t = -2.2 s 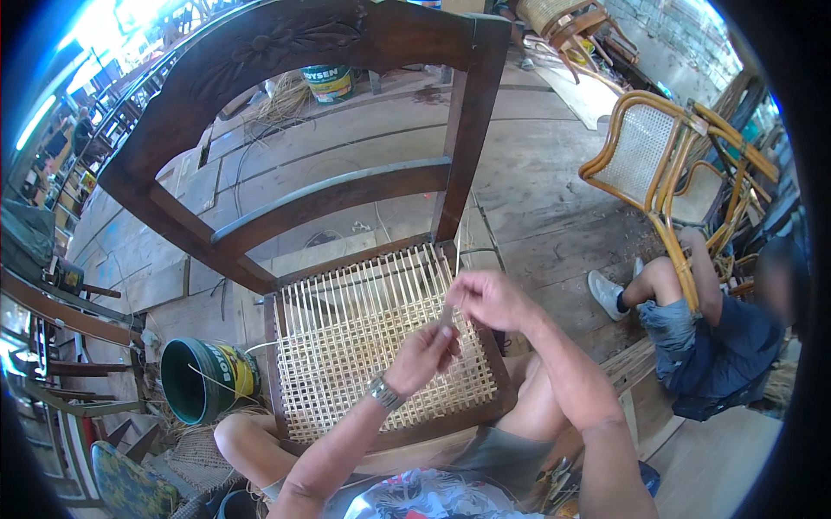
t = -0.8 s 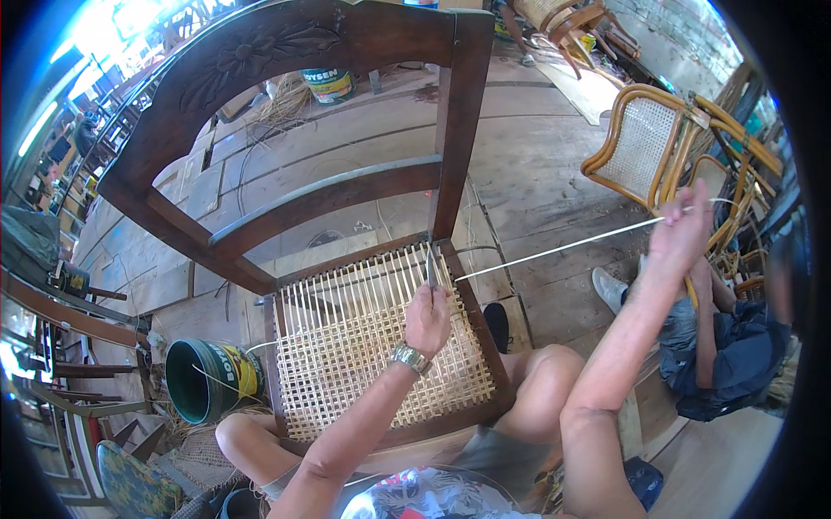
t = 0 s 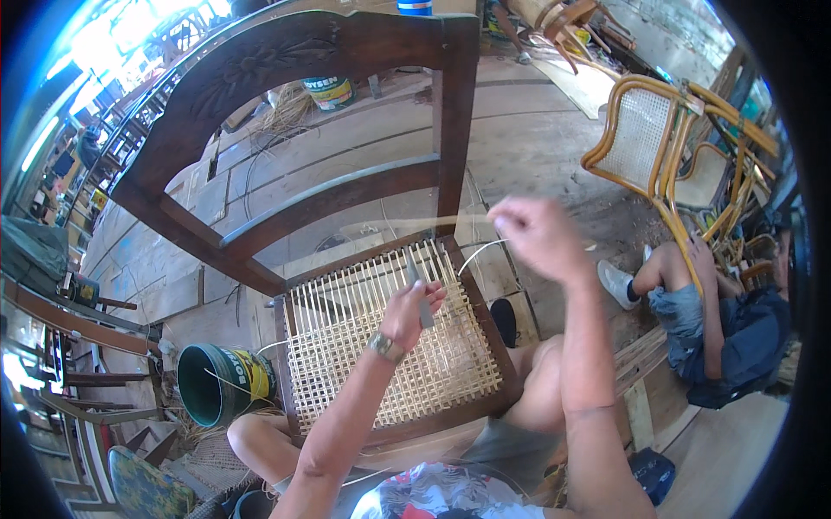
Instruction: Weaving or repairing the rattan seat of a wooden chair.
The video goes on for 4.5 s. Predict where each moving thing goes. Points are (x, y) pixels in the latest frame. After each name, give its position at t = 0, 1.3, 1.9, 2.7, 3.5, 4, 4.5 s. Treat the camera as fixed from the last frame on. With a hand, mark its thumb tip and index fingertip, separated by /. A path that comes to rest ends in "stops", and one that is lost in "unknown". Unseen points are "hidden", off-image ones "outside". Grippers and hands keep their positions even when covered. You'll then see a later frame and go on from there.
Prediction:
long pale rattan strand: (483, 231) (544, 225) (494, 232) (545, 285) (475, 221) stops
flat pointed metal weaving tool: (419, 291) (398, 255) (419, 278) (435, 283) (434, 269) (441, 273) (442, 275)
left hand: (419, 281)/(435, 287) (411, 269)/(399, 280) (417, 278)/(409, 284) (429, 284)/(420, 291) (439, 277)/(425, 283) stops
right hand: (504, 224)/(498, 221) (443, 265)/(449, 263) (455, 252)/(457, 253) (440, 264)/(454, 260) (446, 262)/(463, 258) (457, 264)/(465, 261) (471, 269)/(473, 268)

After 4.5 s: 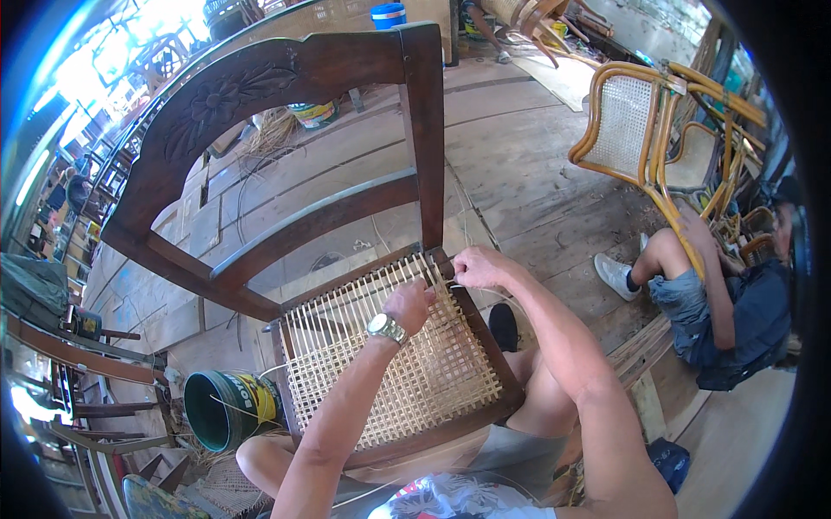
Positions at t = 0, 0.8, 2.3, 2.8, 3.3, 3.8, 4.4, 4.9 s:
long pale rattan strand: (467, 227) (482, 251) (519, 259) (536, 238) (542, 233) (539, 237) (541, 258) (548, 257)
flat pointed metal weaving tool: (435, 287) (430, 287) (391, 293) (414, 292) (410, 308) (416, 299) stops
left hand: (432, 294)/(423, 295) (431, 290)/(425, 294) (390, 298)/(385, 303) (413, 297)/(401, 299) (409, 310)/(399, 317) (416, 303)/(405, 308) (421, 302)/(410, 301) (419, 303)/(408, 298)
right hand: (463, 278)/(466, 277) (451, 283)/(452, 279) (422, 277)/(431, 274) (418, 281)/(430, 276) (421, 281)/(433, 276) (425, 278)/(440, 274) (453, 284)/(456, 279) (456, 282)/(459, 278)

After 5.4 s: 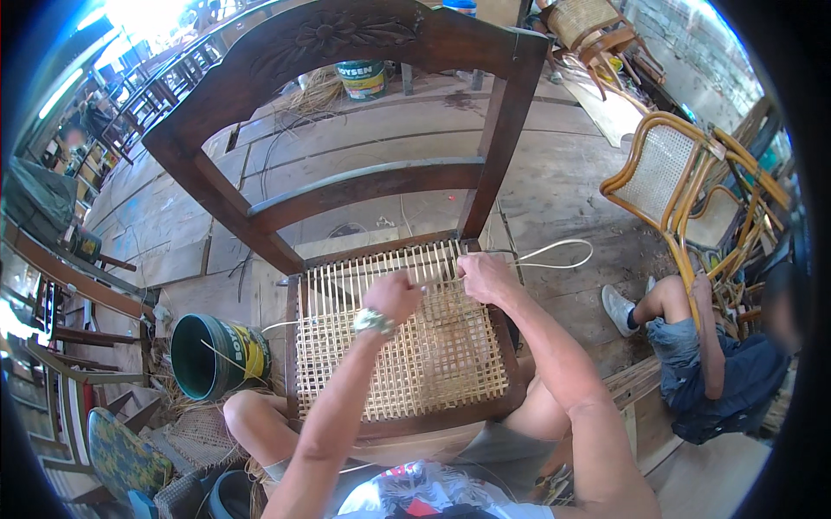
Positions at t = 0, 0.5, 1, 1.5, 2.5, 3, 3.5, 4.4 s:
long pale rattan strand: (582, 243) (554, 220) (549, 212) (547, 209) (557, 224) (563, 229) (555, 221) (543, 217)
flat pointed metal weaving tool: (421, 287) (398, 269) (426, 280) (423, 288) (432, 282) (433, 283) (414, 287) (403, 290)
left hand: (419, 288)/(406, 298) (391, 271)/(387, 273) (416, 283)/(411, 282) (418, 290)/(407, 294) (433, 290)/(420, 288) (430, 291)/(421, 282) (414, 286)/(400, 299) (393, 291)/(385, 293)
right hand: (471, 279)/(467, 275) (446, 260)/(450, 264) (431, 267)/(444, 266) (432, 267)/(445, 267) (460, 272)/(464, 273) (470, 276)/(475, 275) (462, 278)/(456, 276) (418, 269)/(425, 267)

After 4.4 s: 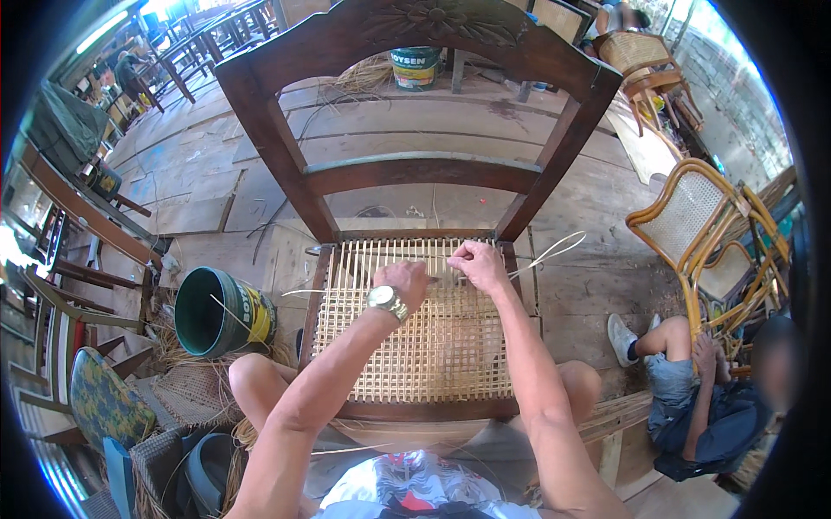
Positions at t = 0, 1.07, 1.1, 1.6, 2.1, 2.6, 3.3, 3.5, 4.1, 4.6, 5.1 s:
flat pointed metal weaving tool: (432, 279) (437, 279) (437, 279) (449, 275) stops
left hand: (424, 278)/(415, 279) (437, 283)/(425, 287) (437, 284)/(424, 288) (444, 276)/(430, 274) (444, 272)/(432, 278) (441, 288)/(429, 280) stops
right hand: (450, 262)/(457, 261) (452, 262)/(465, 262) (452, 262)/(465, 262) (456, 264)/(470, 265) (462, 263)/(475, 264) (484, 278)/(492, 279) (486, 275)/(489, 276) (465, 275)/(470, 274) (487, 270)/(491, 272) (487, 274)/(490, 277) (466, 273)/(469, 275)

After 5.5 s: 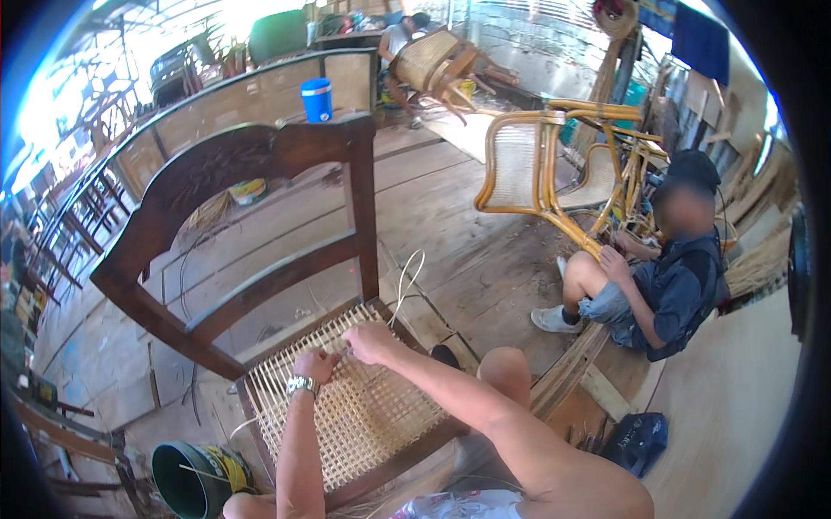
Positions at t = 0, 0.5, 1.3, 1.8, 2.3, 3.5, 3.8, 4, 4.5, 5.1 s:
flat pointed metal weaving tool: (338, 356) (249, 418) (533, 411) (498, 421) hidden hidden hidden hidden hidden hidden
left hand: (341, 354)/(329, 368) (255, 412)/(244, 423) (565, 460)/(555, 440) (518, 459)/(505, 431) outside outside outside outside outside outside
right hand: (355, 350)/(358, 347) (335, 352)/(335, 348) (380, 347)/(390, 344) (517, 277)/(516, 283) (531, 270)/(533, 266) (553, 204)/(553, 206) (596, 223)/(596, 224) (546, 180)/(543, 179) (481, 216)/(479, 218) (571, 246)/(569, 249)

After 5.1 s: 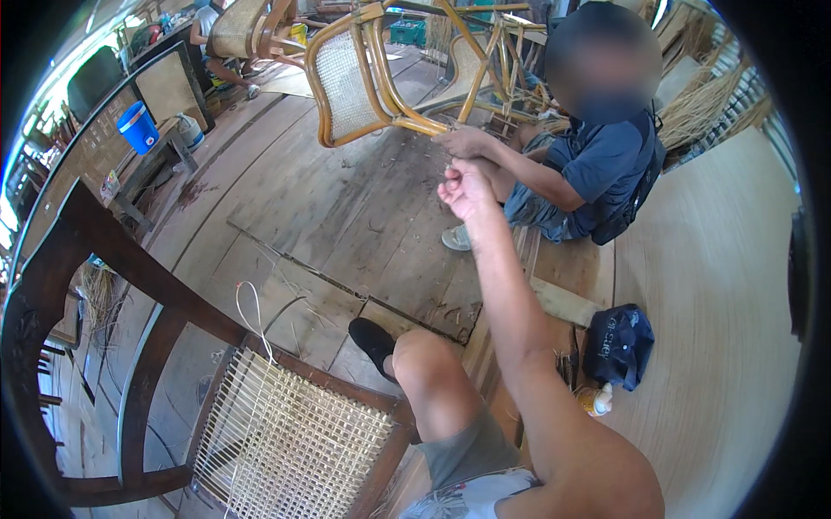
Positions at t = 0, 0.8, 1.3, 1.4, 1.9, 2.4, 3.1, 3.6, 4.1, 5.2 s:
flat pointed metal weaving tool: hidden (324, 494) (369, 503) (380, 506) (373, 505) (361, 494) (360, 498) (377, 493) (372, 488) hidden
left hand: outside (326, 496)/(333, 481) (377, 516)/(377, 507) (382, 516)/(384, 504) (381, 518)/(377, 503) (360, 502)/(365, 496) (361, 508)/(362, 500) (382, 501)/(383, 489) (375, 497)/(379, 490) outside
right hand: (454, 159)/(452, 164) (511, 359)/(523, 349) (485, 359)/(500, 349) (447, 320)/(458, 314) (281, 181)/(280, 173) (278, 282)/(288, 269) (325, 157)/(337, 136) (343, 43)/(360, 46) (290, 192)/(298, 207) (266, 395)/(275, 383)

